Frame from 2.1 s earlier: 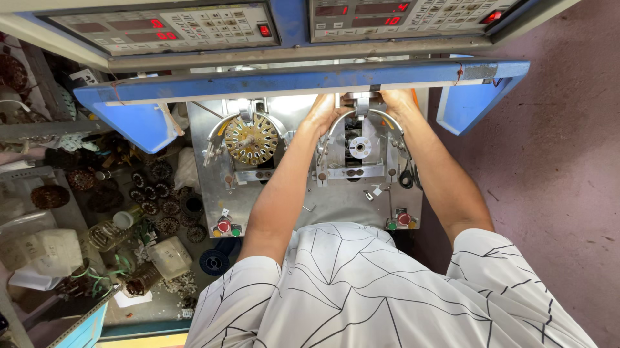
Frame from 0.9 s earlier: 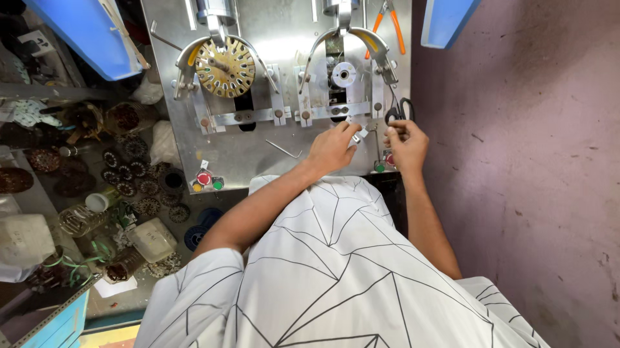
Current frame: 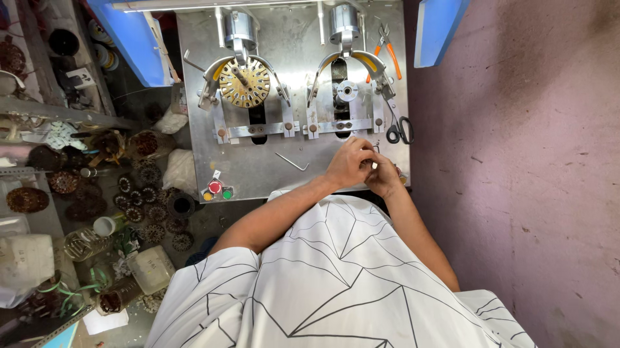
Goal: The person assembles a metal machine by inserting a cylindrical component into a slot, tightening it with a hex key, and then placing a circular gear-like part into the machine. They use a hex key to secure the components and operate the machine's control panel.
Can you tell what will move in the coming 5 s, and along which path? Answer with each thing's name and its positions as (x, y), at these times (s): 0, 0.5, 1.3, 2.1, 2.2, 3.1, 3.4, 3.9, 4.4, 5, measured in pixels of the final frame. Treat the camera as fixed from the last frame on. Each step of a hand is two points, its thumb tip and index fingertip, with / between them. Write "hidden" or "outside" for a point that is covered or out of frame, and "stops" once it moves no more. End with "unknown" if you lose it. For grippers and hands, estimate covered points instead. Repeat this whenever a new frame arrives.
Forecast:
small metal clamp piece: (373, 165) (365, 139) hidden hidden hidden hidden hidden hidden hidden hidden
left hand: (367, 163)/(374, 160) (365, 137)/(364, 129) (327, 3)/outside outside outside (344, 0)/outside outside outside (346, 2)/outside (343, 5)/outside
right hand: (371, 152)/(364, 152) (369, 133)/(366, 138) outside/(375, 5) outside/(361, 8) outside/(361, 8) outside outside outside outside outside

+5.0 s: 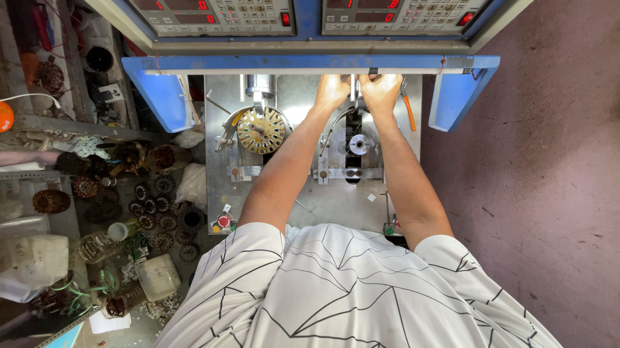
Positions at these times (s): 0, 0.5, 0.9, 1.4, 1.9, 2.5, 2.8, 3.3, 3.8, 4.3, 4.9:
left hand: (355, 75)/(353, 64) (357, 76)/(353, 67) (356, 76)/(353, 64) (356, 77)/(353, 64) (357, 76)/(352, 63) (356, 76)/(352, 63) (356, 75)/(352, 64) (357, 75)/(352, 64) (357, 76)/(351, 64) (365, 80)/(359, 67) (369, 112)/(355, 95)
right hand: (360, 64)/(365, 72) (359, 65)/(369, 68) (360, 63)/(370, 67) (362, 64)/(369, 68) (360, 64)/(368, 64) (361, 63)/(371, 60) (360, 62)/(370, 61) (362, 62)/(372, 65) (362, 63)/(369, 63) (379, 105)/(383, 95) (376, 210)/(381, 211)

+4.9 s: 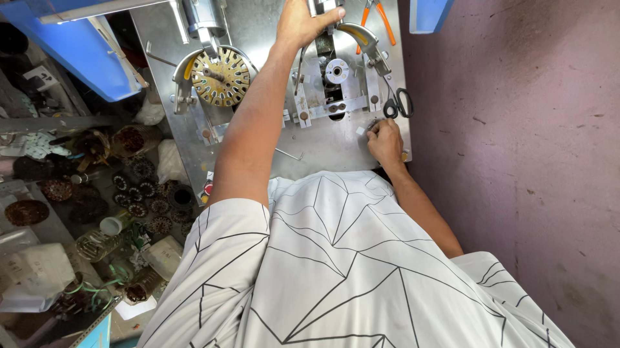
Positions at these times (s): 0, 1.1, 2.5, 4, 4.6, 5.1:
L-shaped silver hex key: (288, 155) (330, 144) hidden hidden (315, 137) (332, 135)
left hand: (341, 15)/outside (353, 13)/outside (352, 3)/outside (306, 149)/(298, 152) (293, 186)/(294, 194) (203, 157)/(199, 152)
right hand: (368, 133)/(374, 132) (334, 124)/(332, 130) outside (333, 97)/(333, 95) (323, 137)/(320, 133) (329, 158)/(325, 152)

